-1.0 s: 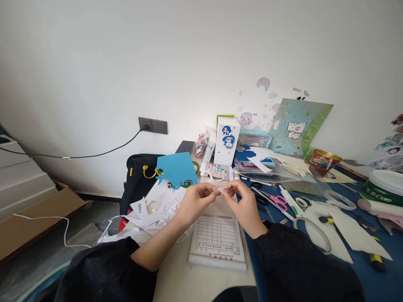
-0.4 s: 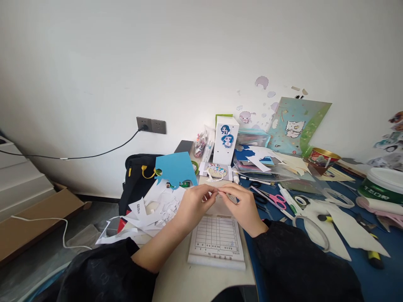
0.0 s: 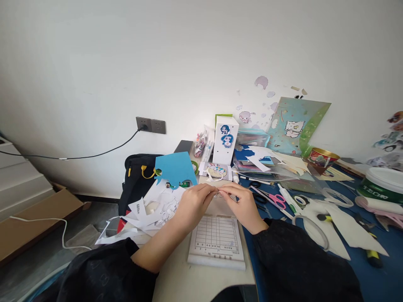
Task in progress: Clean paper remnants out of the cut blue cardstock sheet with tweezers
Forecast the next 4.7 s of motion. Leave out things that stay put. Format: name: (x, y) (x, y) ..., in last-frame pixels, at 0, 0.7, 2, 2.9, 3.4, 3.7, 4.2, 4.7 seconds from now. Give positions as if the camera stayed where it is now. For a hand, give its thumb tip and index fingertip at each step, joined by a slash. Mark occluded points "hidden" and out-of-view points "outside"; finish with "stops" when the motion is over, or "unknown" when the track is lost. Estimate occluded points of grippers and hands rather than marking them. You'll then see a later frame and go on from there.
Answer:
tiny white printed paper piece: (217, 191) (218, 190) (208, 182) (212, 186) (214, 191) (213, 191) hidden hidden
left hand: (214, 192)/(217, 194) (214, 193)/(217, 194) (204, 177)/(205, 181) (213, 185)/(213, 190) (212, 189)/(212, 191) (212, 190)/(211, 191) (204, 179)/(202, 183) (199, 174)/(200, 179)
right hand: (222, 192)/(215, 192) (222, 191)/(215, 191) (213, 185)/(210, 184) (217, 187)/(212, 186) (216, 188)/(211, 189) (216, 188)/(211, 189) (220, 186)/(214, 188) (198, 199)/(198, 204)

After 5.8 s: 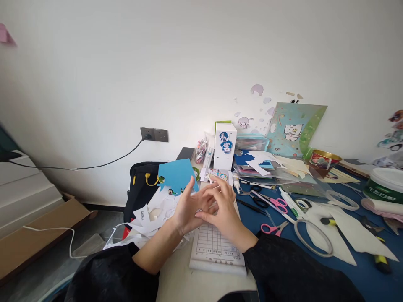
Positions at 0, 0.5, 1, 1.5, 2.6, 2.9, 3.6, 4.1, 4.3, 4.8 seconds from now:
tiny white printed paper piece: (205, 201) (197, 209) (197, 209) (197, 209) (201, 211) (201, 211) (203, 208) (205, 207) (203, 204) (204, 211)
left hand: (198, 177)/(223, 183) (195, 177)/(215, 181) (197, 178)/(206, 187) (193, 176)/(212, 179) (197, 179)/(215, 181) (195, 177)/(213, 178) (198, 179)/(222, 180) (197, 180)/(219, 180) (193, 177)/(213, 176) (191, 177)/(212, 175)
right hand: (196, 213)/(203, 199) (220, 191)/(216, 187) (213, 199)/(209, 202) (203, 211)/(196, 202) (205, 210)/(204, 212) (205, 208)/(204, 212) (206, 206)/(210, 201) (214, 196)/(209, 197) (207, 204)/(202, 200) (209, 208)/(208, 212)

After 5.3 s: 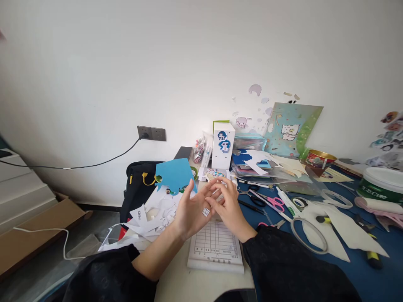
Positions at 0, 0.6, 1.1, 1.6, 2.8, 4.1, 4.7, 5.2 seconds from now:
white line-art character cutout: hidden hidden hidden (206, 199) (210, 197) (211, 191) stops
left hand: (195, 179)/(219, 178) (189, 176)/(209, 172) (194, 178)/(217, 177) (191, 175)/(197, 182) (209, 194)/(206, 193) (205, 191)/(203, 193) (210, 189)/(210, 193) (203, 185)/(204, 186)
right hand: (208, 196)/(211, 191) (206, 205)/(204, 209) (203, 202)/(206, 195) (233, 178)/(233, 180) (218, 195)/(217, 195) (218, 194)/(220, 194) (215, 195)/(216, 192) (225, 183)/(226, 186)

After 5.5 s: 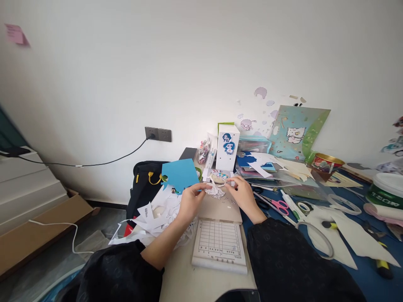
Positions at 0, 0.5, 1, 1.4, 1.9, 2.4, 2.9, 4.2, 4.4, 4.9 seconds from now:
right hand: (225, 182)/(226, 182) (220, 189)/(221, 193) (227, 187)/(227, 188) (224, 192)/(224, 191) (223, 193)/(225, 192) (223, 192)/(225, 192) (225, 191)/(226, 192) (226, 197)/(226, 197) (224, 197)/(226, 197) (222, 198)/(225, 198)

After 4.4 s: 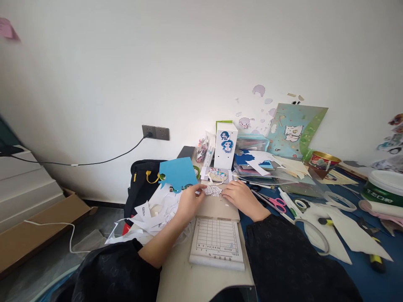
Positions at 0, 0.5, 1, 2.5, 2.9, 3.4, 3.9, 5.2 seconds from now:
left hand: (207, 189)/(206, 188) (207, 192)/(206, 189) (208, 192)/(207, 191) (210, 192)/(208, 192) (210, 192)/(208, 193) (208, 190)/(206, 191) (214, 190)/(213, 191) (218, 193)/(220, 192)
right hand: (222, 195)/(224, 195) (220, 196)/(223, 196) (221, 193)/(222, 192) (220, 195)/(223, 196) (222, 197)/(221, 198) (207, 217)/(209, 217) (217, 194)/(215, 198) (219, 192)/(216, 197)

